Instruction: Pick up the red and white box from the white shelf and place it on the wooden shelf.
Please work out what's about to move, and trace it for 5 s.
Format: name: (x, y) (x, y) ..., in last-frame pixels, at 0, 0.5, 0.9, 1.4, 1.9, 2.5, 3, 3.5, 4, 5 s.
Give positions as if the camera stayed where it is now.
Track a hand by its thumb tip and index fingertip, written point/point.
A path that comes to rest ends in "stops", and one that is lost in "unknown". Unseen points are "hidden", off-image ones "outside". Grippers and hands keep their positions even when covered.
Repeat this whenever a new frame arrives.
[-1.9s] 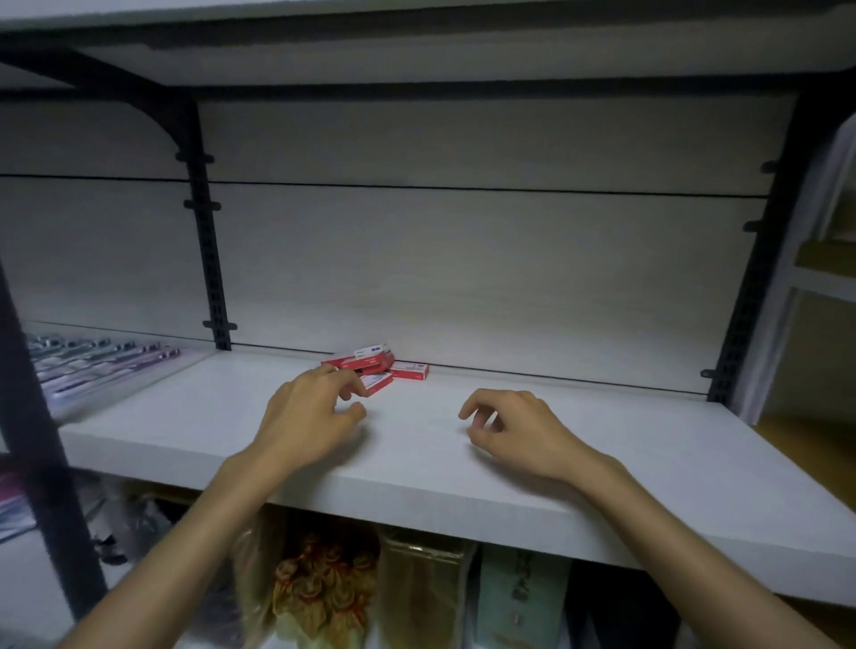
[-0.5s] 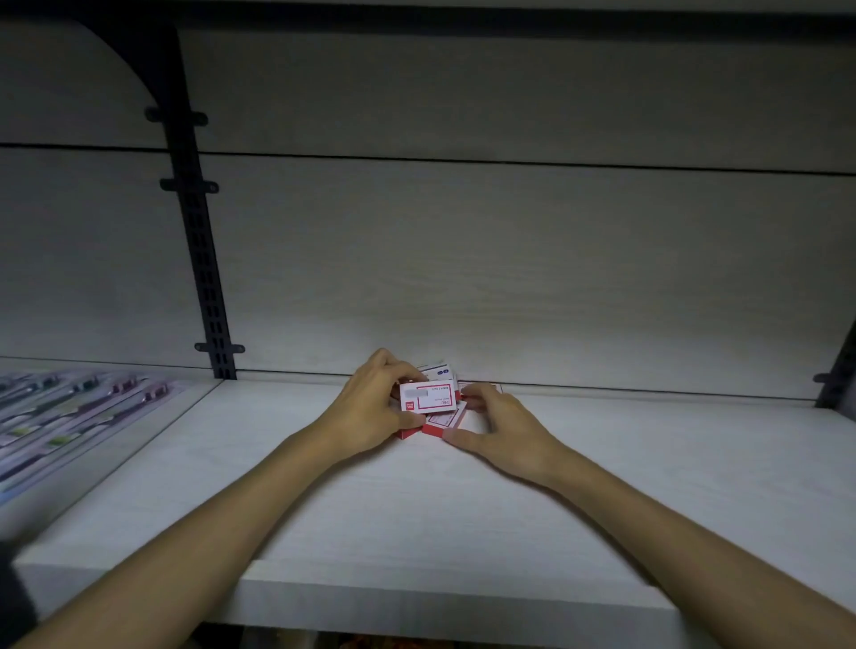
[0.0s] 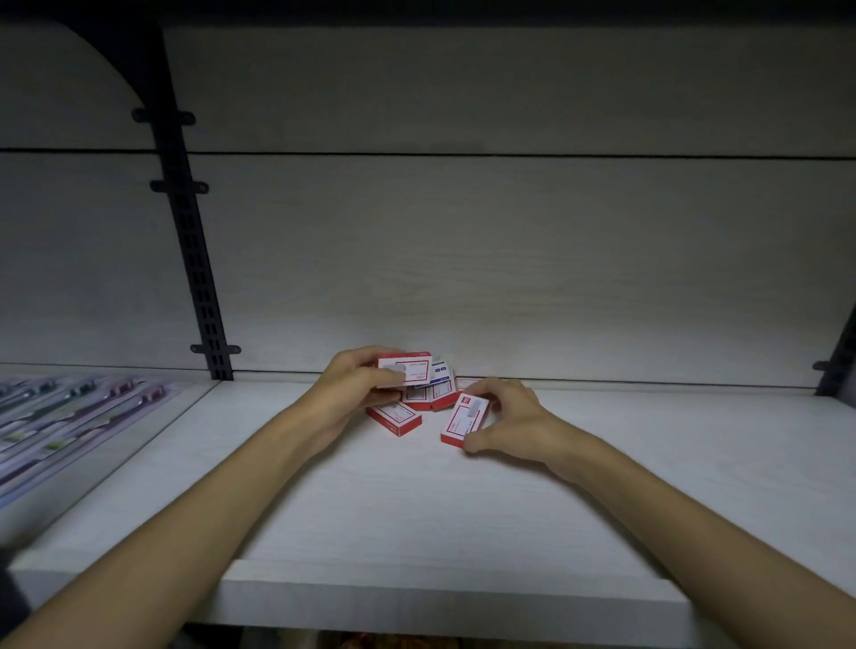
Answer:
red and white box: (405, 369) (391, 363) (401, 371) (412, 372) (518, 406) outside outside outside outside outside
red and white box: (464, 419) (464, 411) (468, 413) (484, 385) (625, 428) outside hidden outside outside outside
left hand: (406, 380)/(409, 360) (403, 367)/(400, 348) (410, 369)/(409, 356) (424, 405)/(423, 361) (520, 448)/(528, 391) outside outside outside outside outside
right hand: (459, 448)/(460, 397) (471, 454)/(460, 387) (462, 455)/(464, 397) (482, 413)/(489, 379) (605, 447)/(613, 400) outside outside outside outside outside

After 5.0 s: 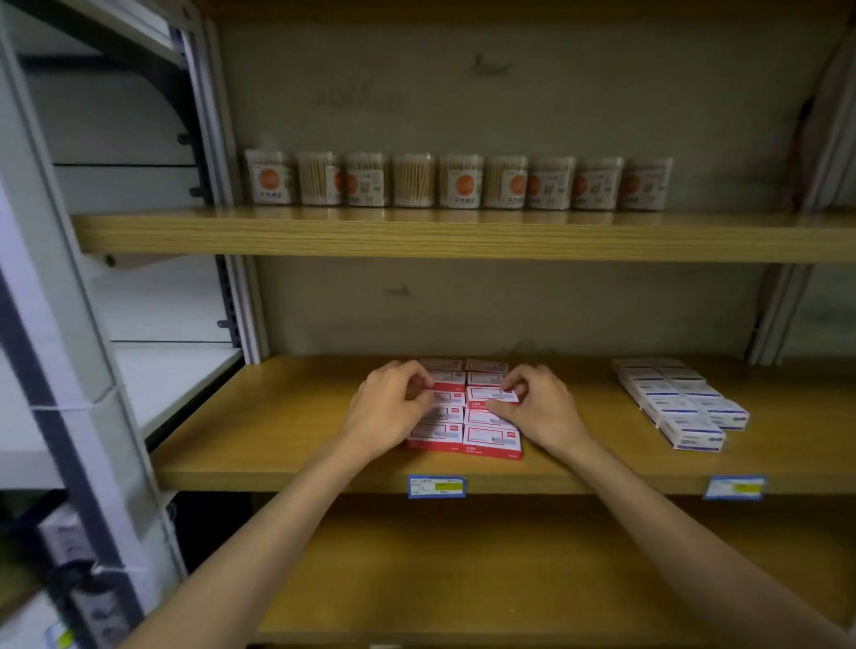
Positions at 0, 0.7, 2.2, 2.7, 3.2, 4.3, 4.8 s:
red and white box: (445, 395) (387, 401) hidden hidden hidden hidden hidden
left hand: (435, 391)/(433, 384) (206, 469)/(218, 441) outside outside outside outside outside
right hand: (487, 402)/(502, 384) (233, 457)/(225, 442) outside outside outside outside outside

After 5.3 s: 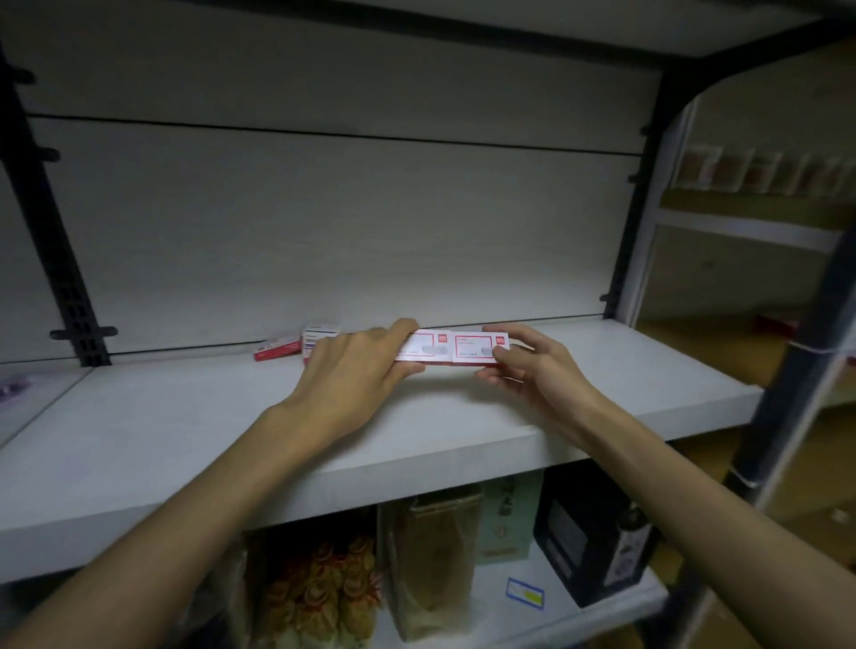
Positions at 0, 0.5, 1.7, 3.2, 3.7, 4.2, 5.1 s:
red and white box: (424, 347) (744, 413) outside hidden outside hidden hidden
red and white box: (480, 348) (758, 406) outside outside outside hidden hidden
left hand: (424, 357)/(417, 325) (725, 424)/(695, 382) outside outside outside (668, 423)/(618, 388) (305, 362)/(298, 353)
right hand: (495, 352)/(483, 336) (781, 412)/(757, 389) outside outside outside (702, 399)/(690, 394) (404, 367)/(392, 351)

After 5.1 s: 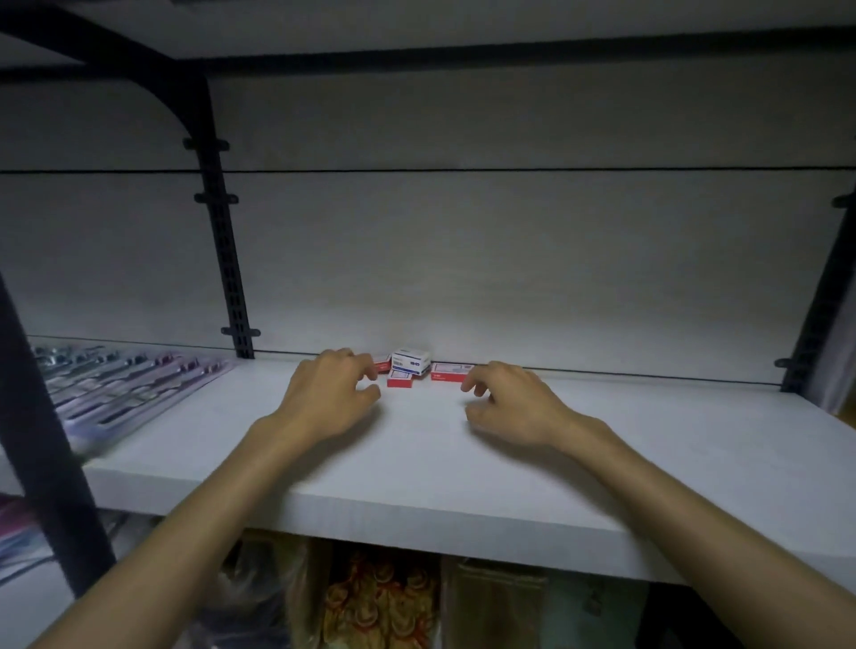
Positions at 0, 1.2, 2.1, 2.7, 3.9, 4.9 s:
blue and white box: (411, 361) (398, 348) (460, 363) outside outside outside
red and white box: (452, 372) (453, 375) (545, 388) outside outside outside
left hand: (375, 385)/(374, 374) (398, 367)/(400, 338) (458, 386)/(464, 353) outside outside outside
right hand: (471, 407)/(464, 387) (457, 382)/(473, 379) (569, 395)/(572, 369) outside outside outside

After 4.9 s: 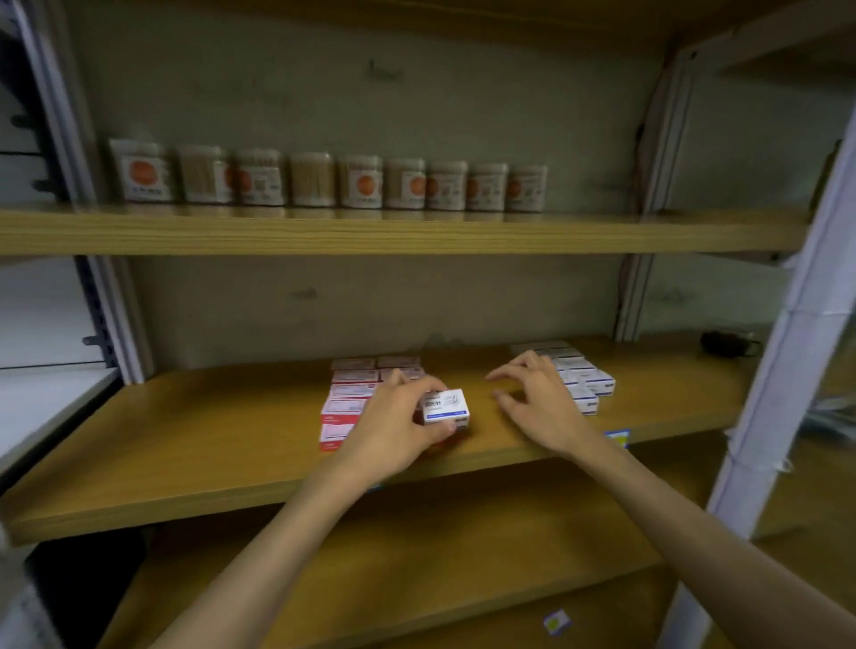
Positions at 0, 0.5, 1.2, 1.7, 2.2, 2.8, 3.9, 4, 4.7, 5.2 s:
blue and white box: (444, 407) (556, 408) (581, 404) stops
left hand: (457, 420)/(448, 384) (570, 412)/(545, 384) (582, 407)/(559, 393) (397, 433)/(387, 407) outside outside outside outside outside outside
right hand: (492, 389)/(485, 374) (607, 383)/(595, 365) (598, 395)/(585, 374) (425, 426)/(411, 408) outside outside outside outside outside outside

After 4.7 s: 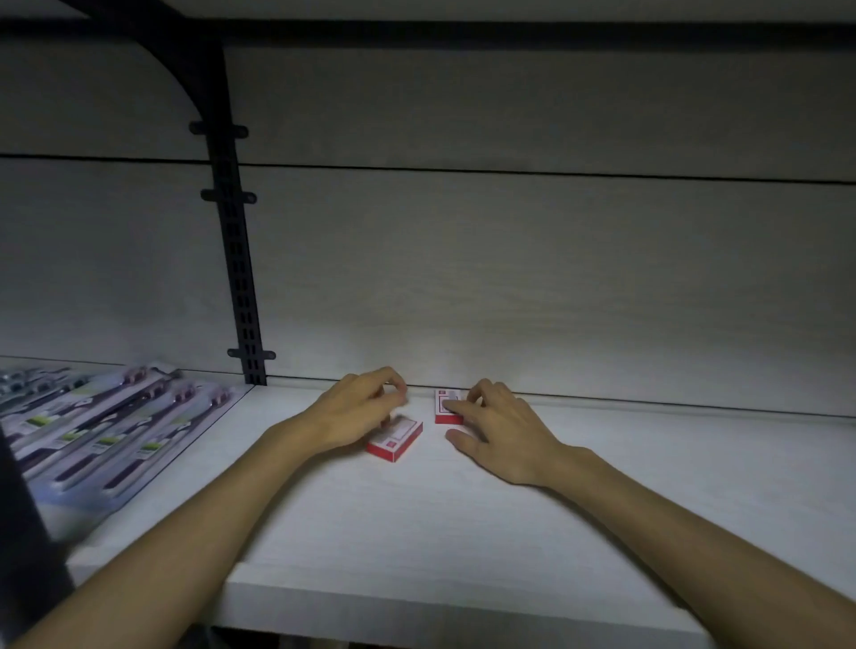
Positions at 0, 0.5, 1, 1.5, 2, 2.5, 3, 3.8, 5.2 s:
red and white box: (395, 436) (417, 447) (413, 424) (416, 424) (503, 430) outside outside outside outside
red and white box: (449, 405) (468, 415) (473, 420) (474, 429) (595, 456) outside outside outside outside
left hand: (406, 402)/(409, 396) (407, 466)/(417, 440) (414, 441)/(416, 418) (419, 441)/(415, 420) (508, 458)/(506, 423) outside outside outside outside
right hand: (449, 428)/(444, 395) (495, 415)/(473, 401) (520, 424)/(483, 409) (474, 445)/(471, 423) (604, 489)/(595, 440) outside unknown

